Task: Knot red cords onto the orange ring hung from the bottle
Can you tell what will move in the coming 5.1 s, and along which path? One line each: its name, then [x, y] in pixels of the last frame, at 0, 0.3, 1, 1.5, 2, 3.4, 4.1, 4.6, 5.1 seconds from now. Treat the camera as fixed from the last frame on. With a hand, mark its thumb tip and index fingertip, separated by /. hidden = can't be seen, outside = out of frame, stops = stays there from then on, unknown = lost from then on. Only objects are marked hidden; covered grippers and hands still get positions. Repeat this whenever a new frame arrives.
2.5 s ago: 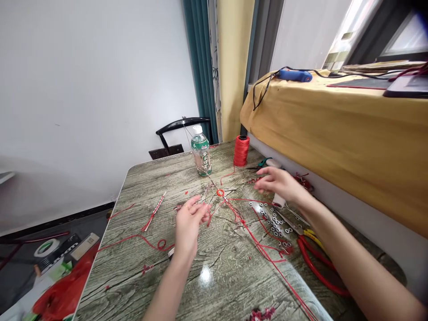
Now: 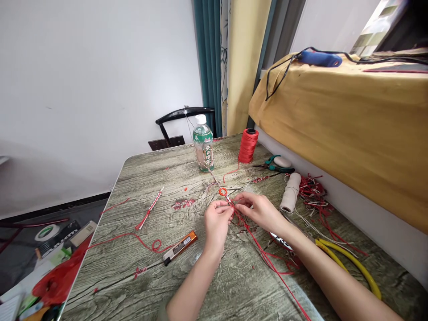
left hand: [234, 208]/[228, 204] [233, 207]/[226, 204] [227, 205]/[226, 205] [242, 208]/[238, 200] [238, 206]/[239, 202] [223, 203]/[226, 209] [230, 204]/[231, 201] [276, 207]/[282, 206] [266, 206]/[269, 207]
right hand: [240, 207]/[234, 202] [240, 209]/[231, 204] [241, 201]/[238, 203] [238, 203]/[236, 203] [240, 202]/[237, 194] [247, 191]/[247, 192] [234, 210]/[235, 211] unknown

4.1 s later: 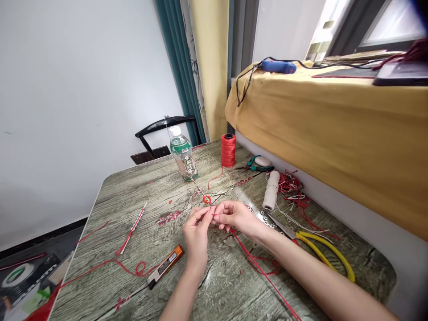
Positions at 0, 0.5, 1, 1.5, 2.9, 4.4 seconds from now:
red cord: [215, 214] [215, 219] [214, 223] hidden [213, 211] [215, 209]
left hand: [211, 211]/[213, 208] [256, 208]/[260, 206] [249, 207]/[252, 208] [244, 201]/[250, 203] [208, 217]/[207, 211] [211, 218]/[211, 210]

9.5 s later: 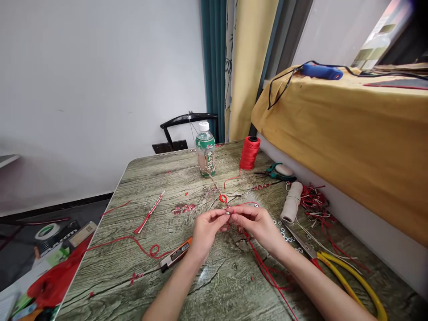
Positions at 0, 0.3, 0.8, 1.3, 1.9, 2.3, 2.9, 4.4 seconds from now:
right hand: [233, 216]/[229, 212] [233, 218]/[238, 211] [236, 218]/[241, 214] [236, 217]/[242, 214] [232, 217]/[232, 220] [233, 217]/[233, 223] [234, 217]/[234, 223] [235, 214]/[234, 218]

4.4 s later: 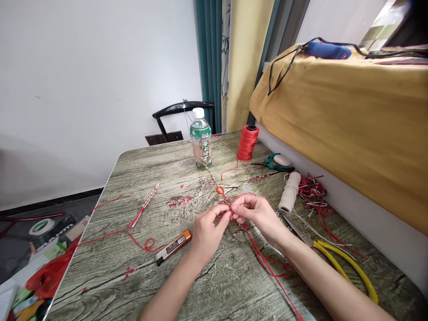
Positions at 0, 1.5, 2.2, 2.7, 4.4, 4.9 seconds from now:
small silver ring bead: [230, 210] [219, 201] [217, 199] [217, 200] hidden hidden
left hand: [229, 213]/[232, 211] [218, 202]/[219, 201] stops
right hand: [232, 206]/[232, 210] [256, 212]/[243, 213] [252, 217]/[239, 221] [248, 205]/[248, 208] unknown

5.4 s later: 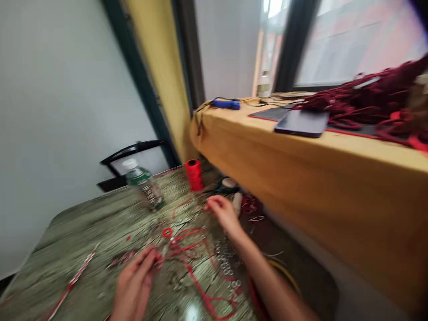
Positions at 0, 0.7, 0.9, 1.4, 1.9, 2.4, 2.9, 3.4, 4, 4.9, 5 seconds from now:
red cord: [191, 234] [173, 241] [177, 247] [181, 245] [176, 244] [174, 253] [175, 247] [175, 251] [174, 243] [166, 253] [167, 253]
right hand: [208, 201]/[204, 202] [184, 246]/[177, 233] [185, 239]/[183, 241] [194, 234]/[199, 243] [184, 244]/[186, 246] [181, 258]/[184, 261] [186, 250]/[184, 252] [186, 258]/[187, 261] [180, 244]/[183, 243] [172, 250]/[168, 253] [169, 252]/[168, 251]

